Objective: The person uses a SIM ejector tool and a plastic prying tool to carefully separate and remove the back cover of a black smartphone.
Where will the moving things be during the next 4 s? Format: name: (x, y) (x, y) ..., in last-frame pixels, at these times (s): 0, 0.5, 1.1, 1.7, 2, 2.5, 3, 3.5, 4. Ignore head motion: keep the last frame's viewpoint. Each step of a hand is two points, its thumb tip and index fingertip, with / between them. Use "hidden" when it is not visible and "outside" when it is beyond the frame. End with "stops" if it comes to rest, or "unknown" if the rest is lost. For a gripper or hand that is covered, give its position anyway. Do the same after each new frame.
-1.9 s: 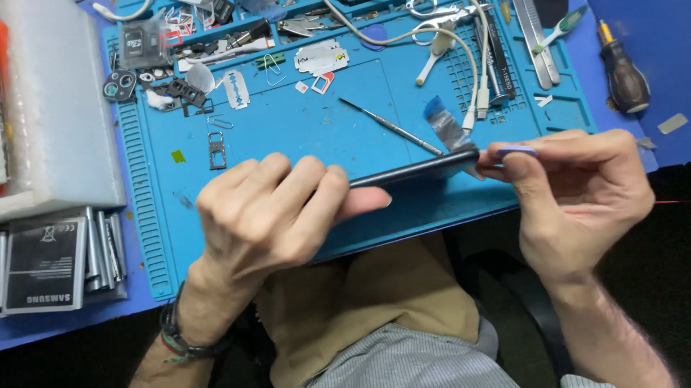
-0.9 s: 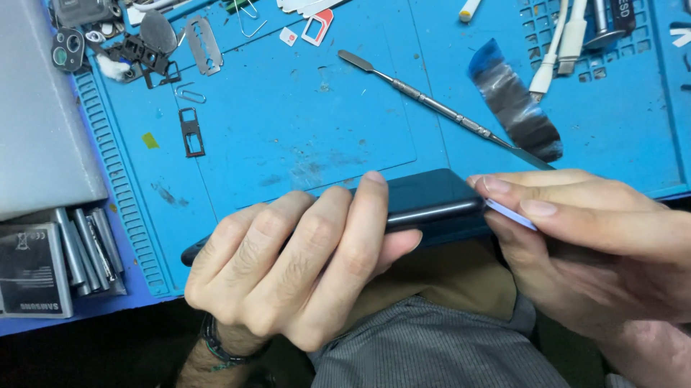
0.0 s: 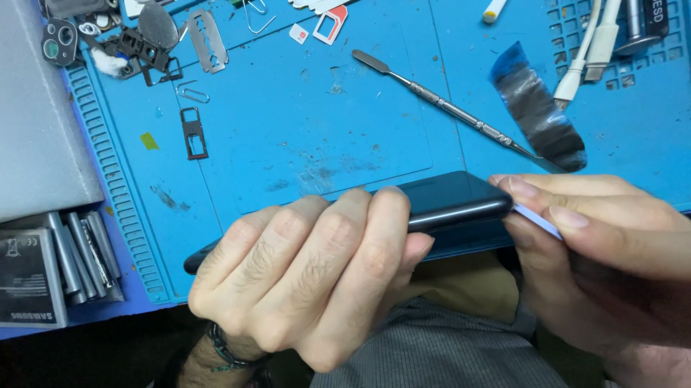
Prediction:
black smartphone: (356, 224) (340, 229) (329, 226) (319, 225) (312, 230) (304, 233) (287, 234) (185, 298) (145, 326)
black phone back cover: (356, 218) (340, 224) (329, 223) (319, 222) (312, 228) (304, 230) (287, 231) (183, 295) (143, 321)
purple plastic prying pick: (538, 222) (563, 213) (570, 202) (572, 188) (581, 187) (552, 186) (523, 192) (499, 190) (373, 233)
left hand: (423, 239)/(397, 198) (429, 244)/(395, 204) (419, 244)/(386, 213) (404, 240)/(375, 204) (387, 244)/(376, 215) (378, 246)/(363, 241) (360, 259)/(349, 244) (110, 281)/(196, 280) (46, 307)/(182, 294)
right hand: (523, 229)/(555, 218) (549, 187)/(545, 199) (558, 193)/(607, 214) (555, 179)/(601, 200) (567, 165)/(607, 199) (546, 170)/(578, 207) (538, 206)/(536, 209) (535, 217)/(499, 198) (413, 268)/(368, 245)

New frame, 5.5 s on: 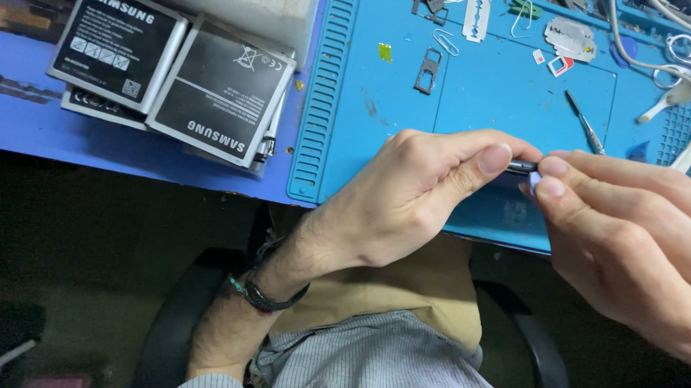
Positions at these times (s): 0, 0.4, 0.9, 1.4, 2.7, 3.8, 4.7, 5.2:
black smartphone: (518, 168) (510, 173) (528, 170) (547, 168) outside outside outside outside
black phone back cover: (518, 166) (527, 160) (538, 153) (548, 147) outside hidden hidden outside
purple plastic prying pick: (534, 183) (512, 183) (509, 173) (609, 181) outside outside outside outside
left hand: (503, 154)/(541, 168) (507, 162)/(539, 162) (510, 150)/(541, 162) (505, 157)/(540, 136) outside outside outside outside
right hand: (549, 198)/(544, 181) (532, 211)/(517, 184) (531, 190)/(514, 166) (600, 192)/(628, 170) (655, 207)/outside (645, 232)/outside (689, 226)/outside outside

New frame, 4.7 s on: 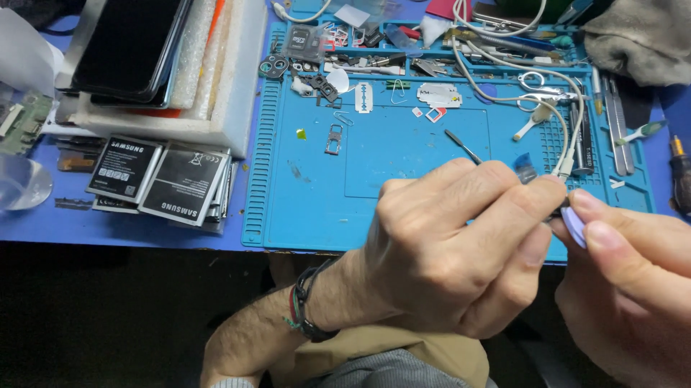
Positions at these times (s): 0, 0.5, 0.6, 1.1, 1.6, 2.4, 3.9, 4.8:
black smartphone: (559, 209) (504, 203) (501, 205) (481, 197) (545, 196) (510, 186) (416, 185) (503, 187)
black phone back cover: hidden (504, 201) (501, 203) (481, 195) (545, 188) (510, 183) (414, 172) (503, 182)
purple plastic prying pick: (573, 225) (577, 221) (568, 225) (507, 215) (658, 193) (570, 209) (463, 182) hidden
left hand: (532, 228)/(562, 184) (562, 234)/(536, 184) (559, 238)/(532, 185) (530, 206)/(508, 177) (503, 209)/(505, 187) (511, 184)/(497, 171) (387, 195)/(381, 131) (514, 220)/(466, 145)
right hand: (577, 225)/(597, 235) (609, 266)/(599, 231) (595, 267)/(595, 240) (544, 279)/(537, 254) (648, 186)/(664, 161) (554, 204)/(586, 213) (473, 187)/(468, 180) (531, 219)/(532, 196)

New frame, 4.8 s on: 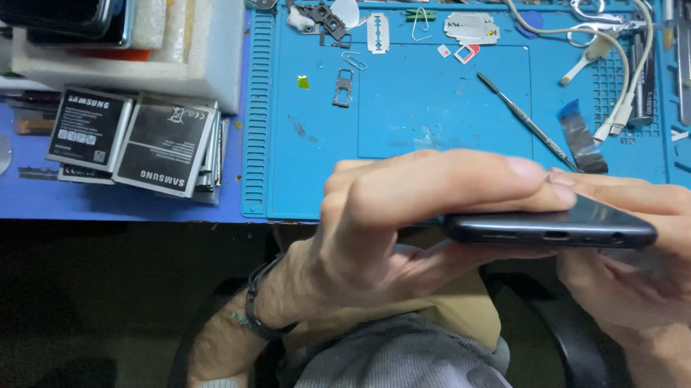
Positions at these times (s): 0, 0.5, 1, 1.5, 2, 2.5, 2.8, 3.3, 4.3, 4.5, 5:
black smartphone: (545, 228) (490, 245) (580, 239) (608, 234) (526, 227) (341, 204) (398, 201) (440, 212) (416, 195) (404, 209) (404, 209)
black phone back cover: (545, 221) (536, 231) (589, 226) (575, 206) (511, 199) (346, 171) (406, 163) (430, 176) (223, 183) (228, 189) (238, 206)
purple plastic prying pick: hidden hidden (680, 238) (655, 217) (590, 242) (533, 163) hidden hidden hidden hidden hidden
left hand: (552, 264)/(496, 170) (519, 230)/(492, 160) (530, 238)/(548, 184) (602, 224)/(559, 182) (584, 252)/(501, 165) (307, 178)/(263, 153) (349, 177)/(302, 165) (375, 209)/(364, 179) (157, 215)/(158, 177) (168, 232)/(165, 181) (285, 300)/(189, 218)
right hand: (554, 220)/(556, 191) (547, 202)/(558, 203) (646, 224)/(619, 214) (631, 198)/(665, 227) (571, 245)/(613, 246) (519, 154)/(535, 146) (453, 210)/(521, 175) (514, 180)/(513, 176) (502, 184)/(492, 158) (518, 187)/(499, 164) (339, 119)/(335, 94)

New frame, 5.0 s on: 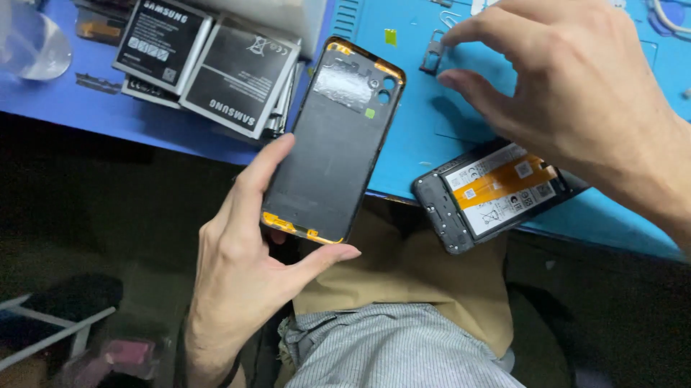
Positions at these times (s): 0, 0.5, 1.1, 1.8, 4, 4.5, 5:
black smartphone: (502, 192) (502, 192) (502, 192) (512, 188) outside stops
black phone back cover: (333, 142) (353, 107) (368, 95) (373, 104) (518, 160) stops
SIM card tray: (433, 53) (449, 43) (435, 66) (423, 64) stops
left hand: (356, 252)/(282, 143) (373, 211)/(309, 122) (398, 195)/(319, 97) (358, 180)/(362, 186) (289, 211)/(300, 193) outside unknown
right hand: (451, 71)/(457, 39) (467, 47)/(465, 50) (444, 77)/(461, 73) (538, 228)/(476, 129) unknown

